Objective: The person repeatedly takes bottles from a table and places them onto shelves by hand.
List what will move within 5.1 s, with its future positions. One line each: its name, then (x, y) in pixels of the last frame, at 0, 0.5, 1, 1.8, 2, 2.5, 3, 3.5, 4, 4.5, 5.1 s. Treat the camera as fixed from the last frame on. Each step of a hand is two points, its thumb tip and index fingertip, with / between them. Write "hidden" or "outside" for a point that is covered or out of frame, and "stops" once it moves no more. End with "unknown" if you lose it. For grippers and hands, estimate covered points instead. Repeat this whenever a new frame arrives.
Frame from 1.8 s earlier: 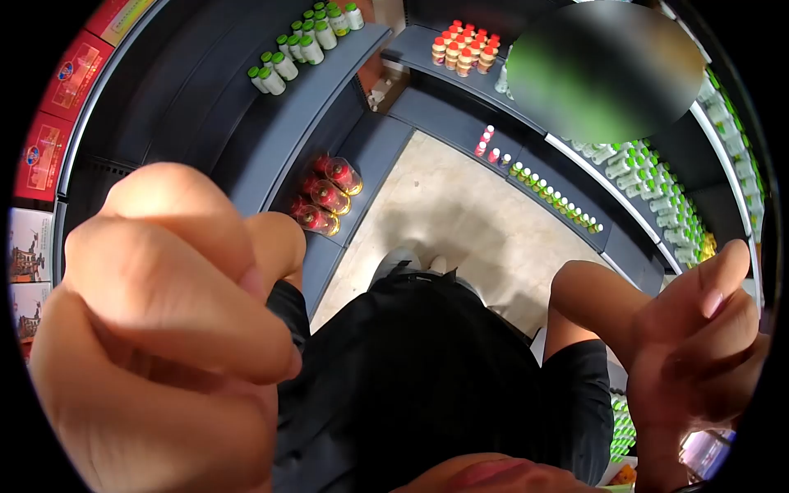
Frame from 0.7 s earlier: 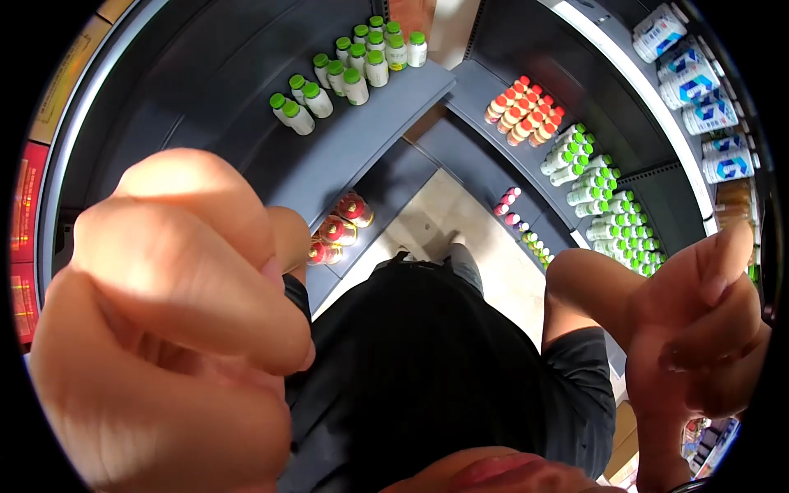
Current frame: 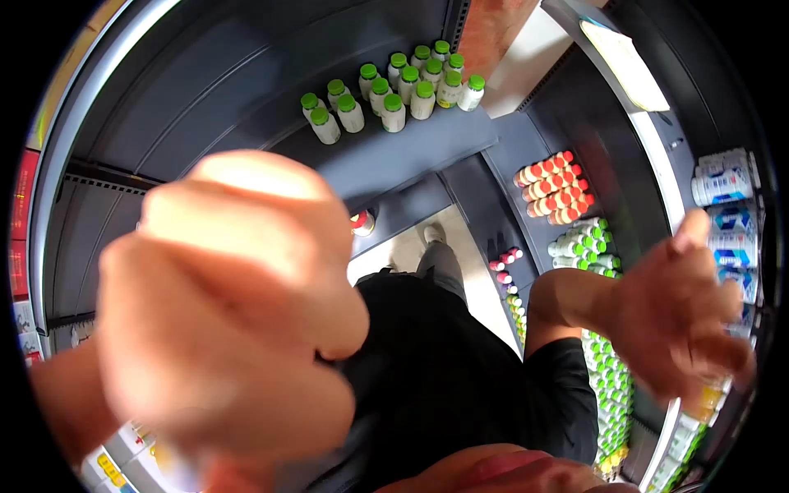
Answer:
white bottle with green cap: (471, 92) (471, 92) (467, 107) (390, 229) (362, 293) (306, 388) (298, 425) (318, 447) (349, 472) (385, 490) outside
left hand: (313, 490)/(292, 382) (458, 185)/(458, 179) (460, 152)/(447, 128) (397, 253)/(377, 240) (361, 323)/(349, 311) (305, 427)/(299, 418) (293, 460)/(296, 453) (316, 471)/(324, 463) (357, 491)/(360, 483) outside outside
right hand: (679, 327)/(690, 297) (477, 99)/(490, 77) (470, 101)/(472, 86) (382, 233)/(384, 221) (348, 288)/(359, 292) (287, 396)/(301, 396) (280, 439)/(290, 431) (304, 466)/(305, 458) (342, 492)/(342, 487) outside outside

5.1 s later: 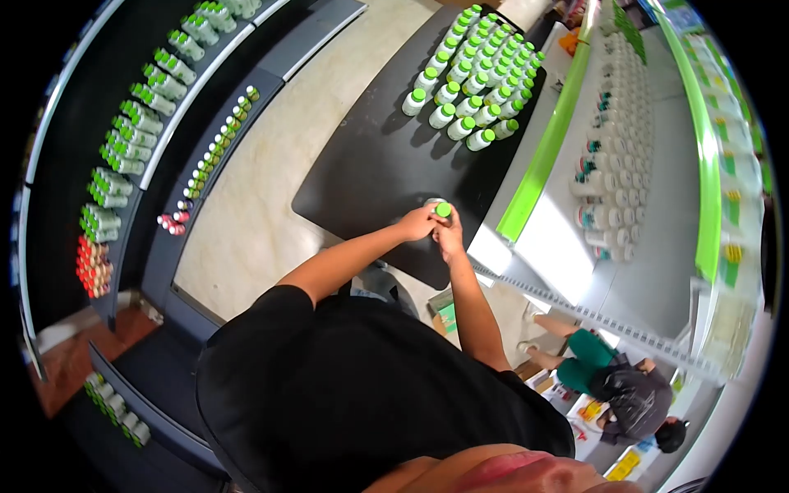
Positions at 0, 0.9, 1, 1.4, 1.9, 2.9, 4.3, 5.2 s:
white bottle with green cap: (440, 211) (497, 153) stops
left hand: (436, 219)/(441, 203) (463, 186)/(462, 176) (436, 204)/(436, 196) (331, 288)/(330, 287) (323, 356)/(321, 349) (322, 408)/(315, 403) (118, 404)/(123, 413) (104, 397)/(107, 403)
right hand: (434, 224)/(446, 204) (498, 157)/(508, 153) (495, 167)/(505, 164) (437, 252)/(442, 252) (396, 309)/(398, 309) (294, 313)/(295, 309) (130, 294)/(134, 293) (105, 407)/(103, 411)

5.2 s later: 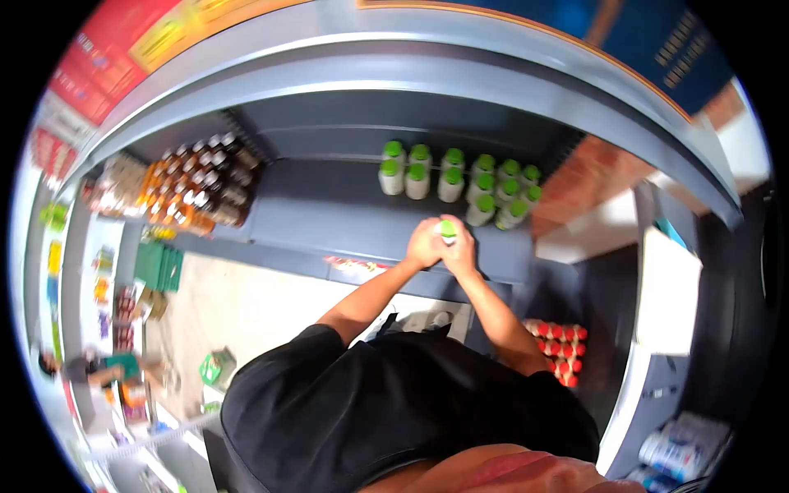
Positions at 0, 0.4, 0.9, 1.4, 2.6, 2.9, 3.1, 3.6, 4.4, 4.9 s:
white bottle with green cap: (446, 232) (387, 286) (321, 341) (298, 367) (277, 419) (310, 452) (334, 461) (359, 467) outside outside
left hand: (453, 245)/(450, 229) (389, 300)/(379, 274) (311, 365)/(304, 349) (293, 386)/(285, 375) (275, 431)/(280, 429) (310, 460)/(315, 457) (330, 470)/(335, 468) (353, 482)/(358, 477) outside outside
right hand: (442, 234)/(449, 219) (369, 290)/(376, 278) (305, 341)/(313, 339) (277, 375)/(285, 368) (260, 432)/(264, 423) (297, 469)/(296, 457) (323, 479)/(322, 468) (353, 485)/(349, 476) outside outside

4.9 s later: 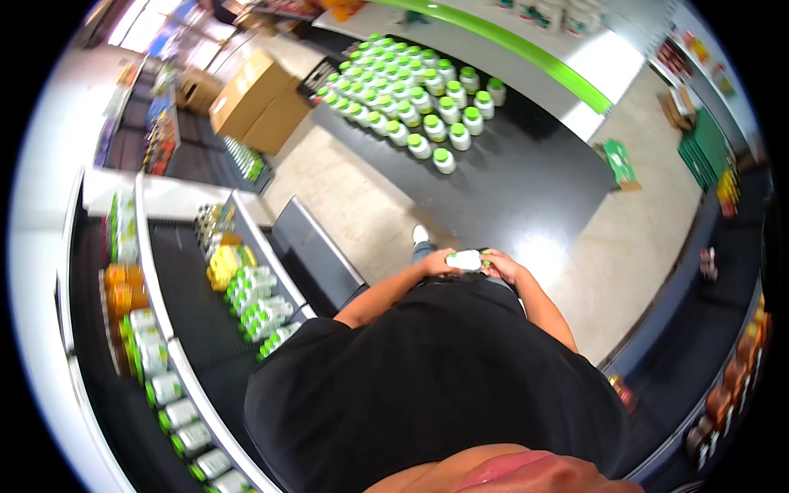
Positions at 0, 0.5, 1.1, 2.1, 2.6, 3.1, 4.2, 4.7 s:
white bottle with green cap: (466, 260) (472, 190) (461, 165) hidden hidden hidden hidden hidden
left hand: (461, 274)/(457, 260) (463, 199)/(468, 190) (449, 193)/(454, 189) (497, 307)/(497, 306) (518, 389)/(517, 387) (562, 414)/(563, 409) (582, 454)/(581, 450) (582, 489)/(581, 486)
right hand: (480, 254)/(480, 257) (469, 194)/(481, 188) (455, 177)/(473, 171) (448, 389)/(449, 386) (420, 395)/(421, 394) (491, 452)/(488, 451) outside outside

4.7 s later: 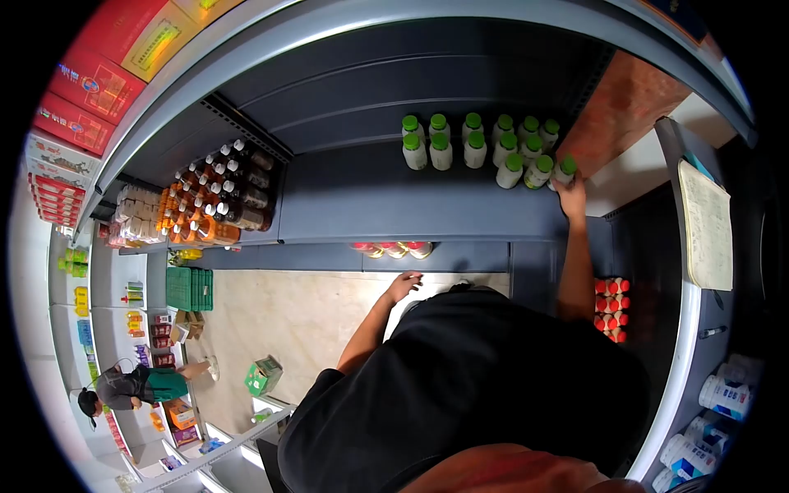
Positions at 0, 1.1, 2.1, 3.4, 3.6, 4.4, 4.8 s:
white bottle with green cap: (565, 171) (453, 207) (359, 334) (304, 390) (302, 397) (294, 458) (295, 482)
left hand: (418, 278)/(422, 276) (472, 204)/(467, 204) (343, 332)/(347, 333) (300, 397)/(309, 391) (297, 407)/(307, 400) (286, 469)/(294, 469) (288, 489)/(295, 491)
right hand: (554, 178)/(569, 162) (451, 216)/(460, 195) (362, 346)/(356, 341) (292, 393)/(301, 393) (295, 399)/(304, 399) (292, 452)/(294, 458) (293, 479)/(295, 486)

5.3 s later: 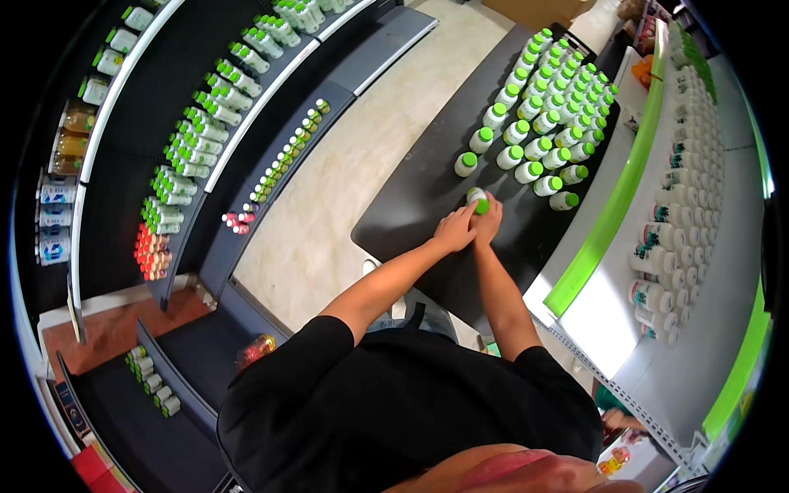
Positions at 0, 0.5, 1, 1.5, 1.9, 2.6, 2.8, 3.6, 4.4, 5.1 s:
white bottle with green cap: (477, 201) (492, 183) (488, 189) (488, 189) hidden hidden hidden hidden hidden hidden
white bottle with green cap: (170, 406) (170, 406) (170, 406) (170, 406) (170, 406) (170, 406) (170, 406) (169, 404) (161, 385) (202, 339)
left hand: (476, 230)/(475, 203) (381, 285)/(381, 279) (337, 376)/(339, 372) (406, 422)/(402, 417) (355, 406)/(359, 403) (212, 398)/(208, 395) (181, 408)/(178, 410) (166, 398)/(169, 410) (158, 381)/(161, 389) (194, 326)/(204, 333)
right hand: (474, 205)/(487, 191) (480, 186)/(504, 175) (402, 324)/(400, 303) (379, 330)/(379, 326) (343, 345)/(346, 342) (302, 293)/(304, 287) (266, 307)/(268, 303) (166, 368)/(166, 368) (158, 391)/(156, 391) (200, 348)/(198, 347)

